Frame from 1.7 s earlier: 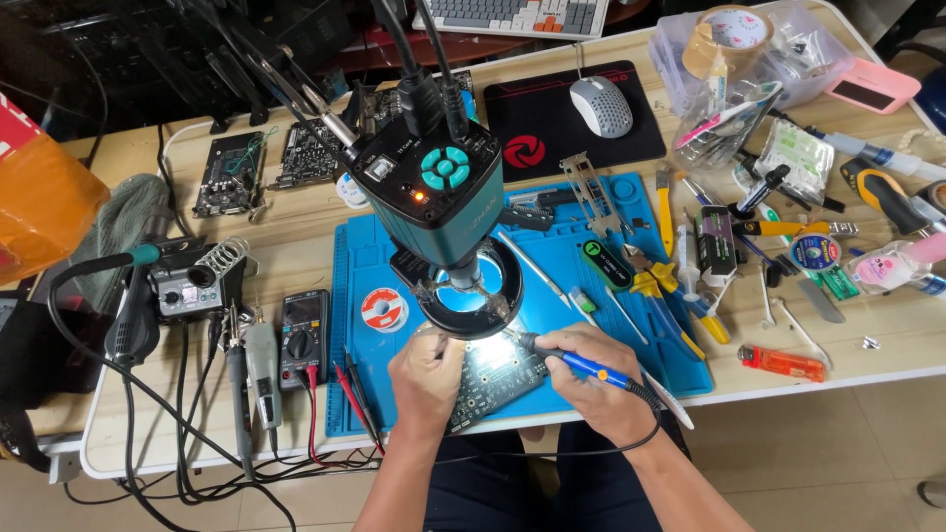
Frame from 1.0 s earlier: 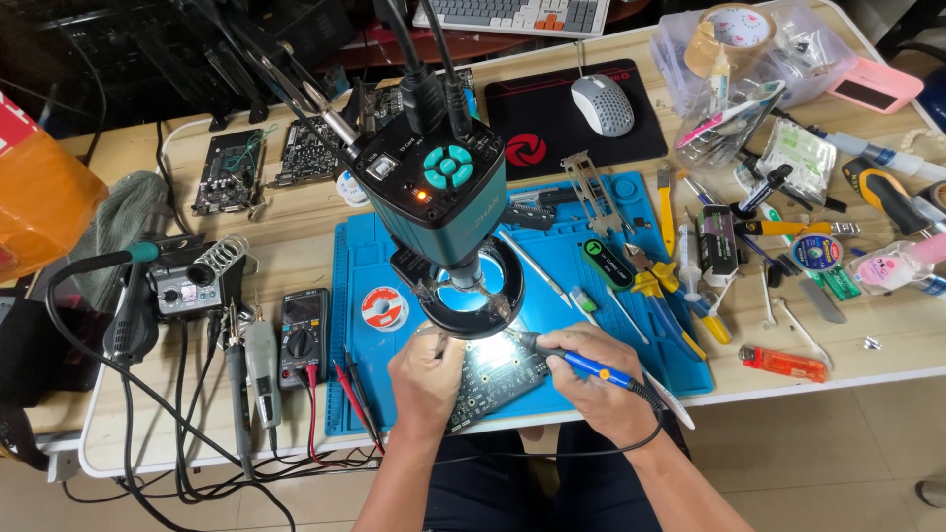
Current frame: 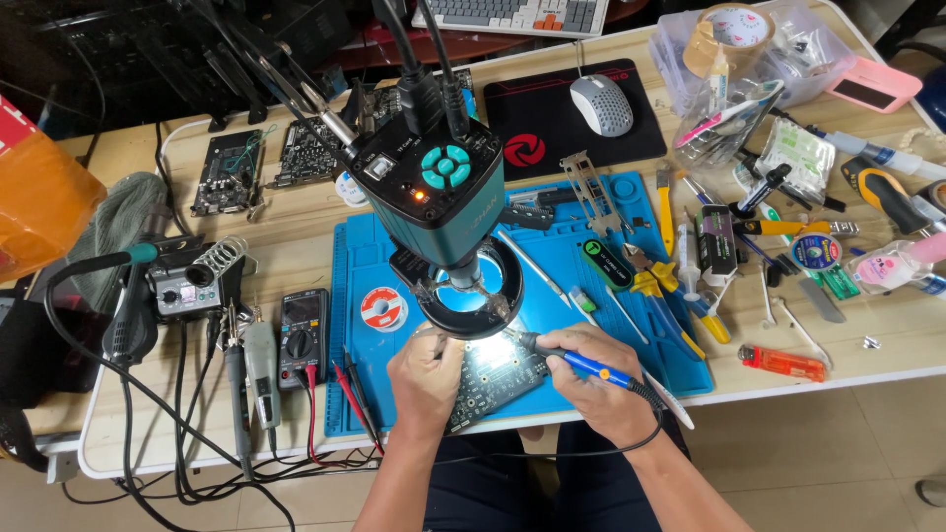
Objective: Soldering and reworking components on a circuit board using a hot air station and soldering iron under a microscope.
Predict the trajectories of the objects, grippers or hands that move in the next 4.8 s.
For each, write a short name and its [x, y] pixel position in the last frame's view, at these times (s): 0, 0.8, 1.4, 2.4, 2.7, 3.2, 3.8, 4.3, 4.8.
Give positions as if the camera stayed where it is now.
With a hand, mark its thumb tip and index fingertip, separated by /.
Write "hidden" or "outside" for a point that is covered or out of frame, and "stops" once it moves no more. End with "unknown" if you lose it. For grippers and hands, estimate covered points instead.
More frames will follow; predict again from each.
metal tweezers: [439, 349] [439, 349] [440, 349] [439, 349] [439, 348] [437, 349] [438, 349] [411, 353] [362, 395]
left hand: [454, 333]/[444, 365] [454, 333]/[448, 362] [454, 332]/[443, 365] [454, 332]/[445, 366] [454, 332]/[441, 368] [451, 333]/[439, 368] [452, 334]/[438, 367] [434, 341]/[429, 323] [352, 372]/[359, 356]

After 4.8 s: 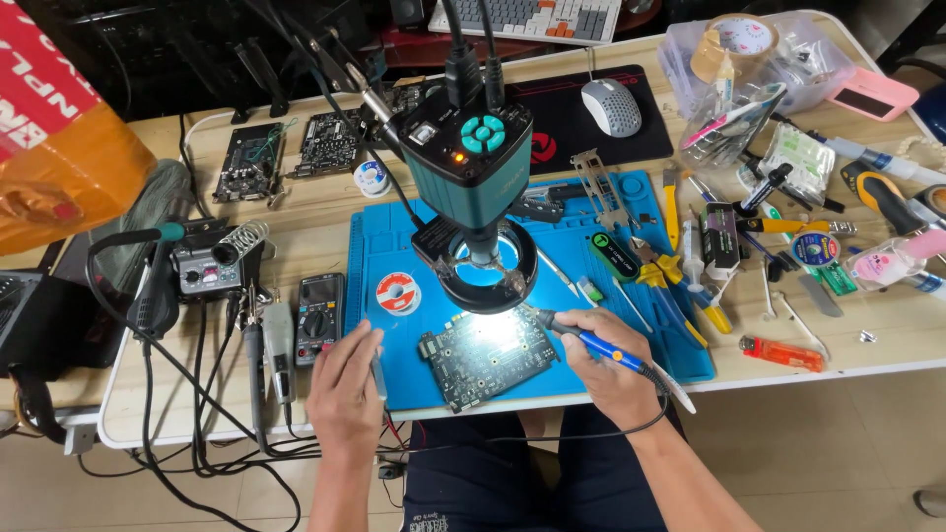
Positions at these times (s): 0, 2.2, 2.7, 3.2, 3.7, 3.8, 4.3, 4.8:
left hand: [369, 350]/[377, 334] [278, 407]/[284, 394] unknown

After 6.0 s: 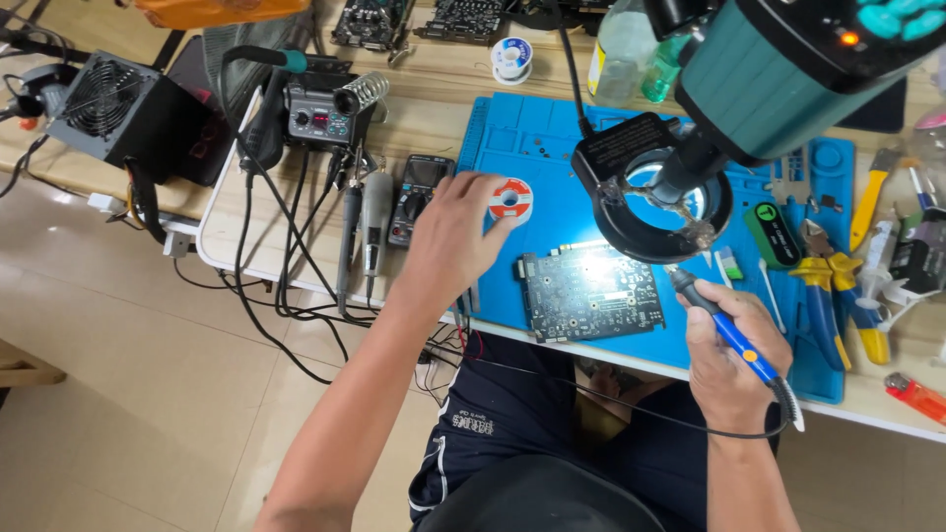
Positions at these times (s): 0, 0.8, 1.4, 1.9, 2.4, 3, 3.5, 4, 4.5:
blue soldering iron: [735, 340] [716, 342] [701, 349] [743, 319] [738, 331] stops
red and white desoldering wick spool: [510, 199] [567, 272] [617, 337] [565, 248] stops
left hand: [516, 219]/[503, 182] [648, 322]/[641, 325] [650, 318]/[643, 320] [588, 234]/[583, 247] [601, 234]/[572, 251] [601, 238]/[576, 252] [602, 240]/[575, 255] [597, 241]/[570, 257] [594, 242]/[571, 256]
right hand: [690, 309]/[698, 288] [655, 329]/[676, 297] [660, 325]/[666, 304] [706, 286]/[700, 266] [694, 299]/[692, 281] [692, 303]/[687, 288] stops

